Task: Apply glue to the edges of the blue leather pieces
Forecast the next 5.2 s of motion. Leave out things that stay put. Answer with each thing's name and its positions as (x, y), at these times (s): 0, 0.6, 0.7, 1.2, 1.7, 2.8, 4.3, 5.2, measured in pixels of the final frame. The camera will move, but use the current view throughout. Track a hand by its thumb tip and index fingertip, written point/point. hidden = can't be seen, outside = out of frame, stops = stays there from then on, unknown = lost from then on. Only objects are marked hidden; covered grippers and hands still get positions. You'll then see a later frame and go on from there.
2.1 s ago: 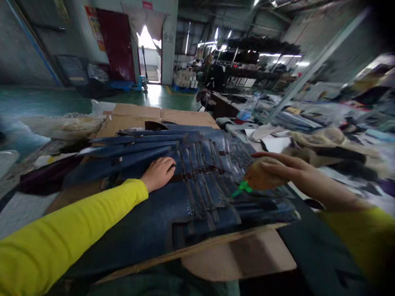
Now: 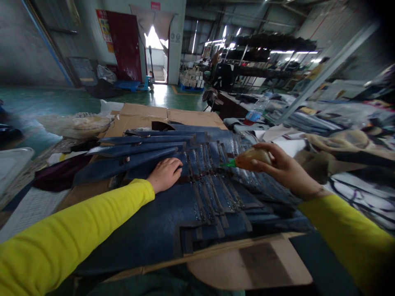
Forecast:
glue bottle with green nozzle: (251, 160) (247, 156) (246, 152) (242, 139) (244, 138) (249, 135) (257, 153) (264, 164)
right hand: (253, 162)/(254, 148) (248, 158)/(249, 146) (246, 154)/(248, 142) (241, 140)/(245, 129) unknown

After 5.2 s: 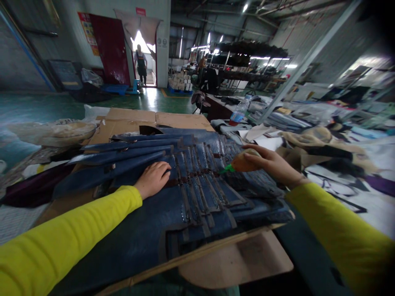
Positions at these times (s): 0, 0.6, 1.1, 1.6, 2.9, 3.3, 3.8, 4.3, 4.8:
glue bottle with green nozzle: (244, 162) (248, 164) (258, 171) (269, 177) (254, 172) (261, 175) (248, 170) (246, 167) (243, 163)
right hand: (245, 155)/(241, 148) (247, 156)/(243, 150) (255, 159)/(247, 156) (266, 164)/(255, 160) (257, 166)/(250, 156) (265, 166)/(254, 158) (250, 167)/(245, 155) (250, 167)/(247, 153) (245, 164)/(243, 151)

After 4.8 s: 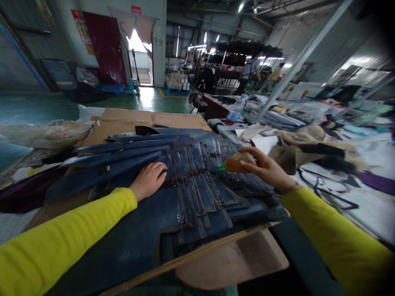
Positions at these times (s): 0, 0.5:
glue bottle with green nozzle: (238, 163) (230, 149)
right hand: (241, 163)/(239, 151) (231, 149)/(232, 139)

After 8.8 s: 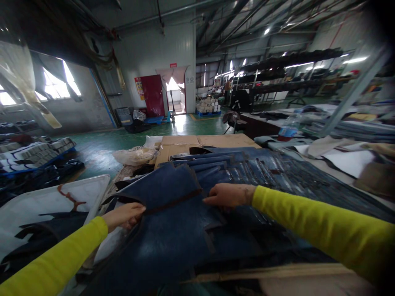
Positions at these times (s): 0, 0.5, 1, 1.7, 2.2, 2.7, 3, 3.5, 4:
small stack of blue leather pieces: (170, 226) (166, 229) (157, 230) (148, 223) (156, 224) (147, 222) (143, 216) (151, 207) (180, 188)
left hand: (148, 208)/(146, 211) (148, 203)/(144, 206) (147, 202)/(146, 203) (142, 199)/(142, 191) (144, 204)/(145, 205) (142, 202)/(143, 202) (135, 195)/(138, 196) (139, 177)/(140, 175) (165, 168)/(164, 166)
right hand: (205, 201)/(217, 208) (202, 202)/(214, 207) (191, 205)/(195, 213) (184, 218)/(193, 223) (195, 203)/(204, 208) (183, 195)/(182, 189) (179, 179)/(169, 172) (196, 172)/(188, 166) (217, 174)/(211, 165)

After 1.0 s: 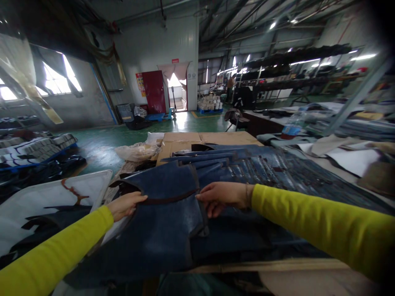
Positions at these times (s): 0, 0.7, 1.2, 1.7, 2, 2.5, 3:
small stack of blue leather pieces: (162, 224) (153, 216) (160, 217) (152, 216) (148, 210) (156, 201) (184, 184)
left hand: (151, 197)/(150, 197) (147, 193)/(146, 186) (149, 198)/(149, 200) (146, 197)/(147, 196) (140, 190)/(142, 190) (144, 172)/(144, 170) (169, 164)/(168, 162)
right hand: (196, 199)/(200, 208) (189, 213)/(198, 218) (199, 199)/(208, 204) (188, 190)/(186, 185) (185, 174)/(175, 168) (201, 168)/(193, 162) (222, 171)/(215, 162)

